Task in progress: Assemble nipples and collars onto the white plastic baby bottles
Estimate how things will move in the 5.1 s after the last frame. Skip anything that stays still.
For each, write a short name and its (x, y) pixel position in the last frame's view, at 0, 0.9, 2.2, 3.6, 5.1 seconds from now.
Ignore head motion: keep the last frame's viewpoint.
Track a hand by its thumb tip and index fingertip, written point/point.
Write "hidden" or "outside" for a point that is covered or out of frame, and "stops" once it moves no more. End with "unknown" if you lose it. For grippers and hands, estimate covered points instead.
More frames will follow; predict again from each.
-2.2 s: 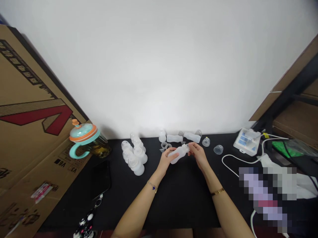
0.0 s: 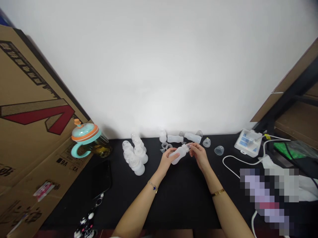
left hand: (180, 153)/(178, 150) (181, 154)/(178, 150) (183, 156)/(180, 152) (183, 160)/(181, 152) (181, 160)/(180, 152)
right hand: (190, 145)/(189, 146) (189, 144)/(187, 145) (188, 144)/(189, 149) (188, 144)/(191, 153) (188, 145)/(192, 153)

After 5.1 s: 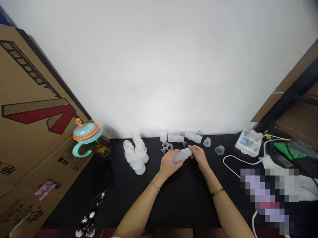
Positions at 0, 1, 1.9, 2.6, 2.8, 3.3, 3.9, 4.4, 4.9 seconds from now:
clear dome bottle cap: (220, 150) (220, 150) (220, 150) (220, 150) (220, 150) (220, 150) (219, 149) (219, 148) (220, 144)
right hand: (188, 144)/(193, 153) (189, 143)/(192, 153) (189, 145)/(191, 153) (189, 145)/(191, 154) (190, 144)/(189, 147) (191, 143)/(190, 145) (208, 143)/(210, 138) (215, 148)/(218, 142) (214, 142)/(221, 138)

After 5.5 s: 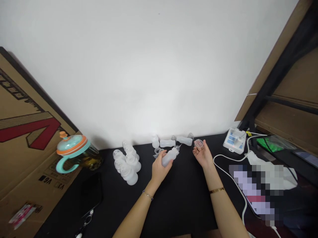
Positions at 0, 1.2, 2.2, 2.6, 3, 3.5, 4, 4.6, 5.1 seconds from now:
clear dome bottle cap: (199, 144) (187, 144) (179, 149) (180, 149) (179, 149) (177, 147) (177, 148) (176, 151) (175, 152)
right hand: (202, 140)/(199, 141) (187, 145)/(187, 139) (179, 150)/(177, 145) (179, 150)/(177, 146) (179, 150)/(178, 145) (172, 157)/(178, 140) (174, 153)/(177, 141) (174, 153)/(176, 142) (174, 154)/(175, 144)

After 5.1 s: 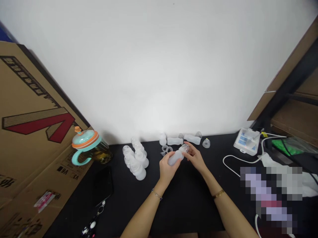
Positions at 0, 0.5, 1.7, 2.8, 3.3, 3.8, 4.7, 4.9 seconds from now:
white plastic baby bottle: (176, 157) (176, 156) (162, 146) (153, 147) (149, 146) stops
clear dome bottle cap: (184, 150) (185, 148) (163, 139) (152, 142) (147, 141) stops
left hand: (179, 158)/(176, 153) (180, 158)/(176, 152) (165, 150)/(158, 143) (157, 147)/(149, 144) (160, 148)/(146, 146) unknown
right hand: (183, 152)/(183, 142) (183, 151)/(185, 139) (179, 157)/(177, 153) (183, 155)/(180, 152) (187, 152)/(184, 150) (189, 151)/(186, 149) (200, 146)/(203, 141) (202, 147)/(203, 141)

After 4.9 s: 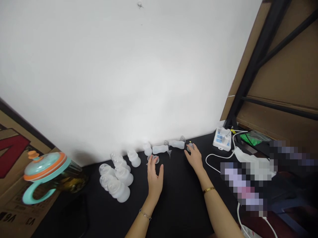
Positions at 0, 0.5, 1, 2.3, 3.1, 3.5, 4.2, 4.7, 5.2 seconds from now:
clear nipple with collar: (190, 146) (189, 145) (167, 157) (163, 161) stops
left hand: (162, 165)/(158, 157) (161, 165)/(160, 159) (163, 163)/(162, 160) (161, 163)/(156, 162) (159, 162)/(158, 162) (161, 164)/(163, 165) (166, 167)/(167, 161) (165, 165)/(166, 163) (166, 167)/(165, 165)
right hand: (186, 150)/(187, 145) (189, 145)/(188, 142) (170, 156)/(165, 154) (165, 159)/(168, 149) (167, 157)/(168, 154) (165, 159)/(165, 156) (167, 157)/(164, 156) (167, 157)/(165, 158) (166, 158)/(164, 160)

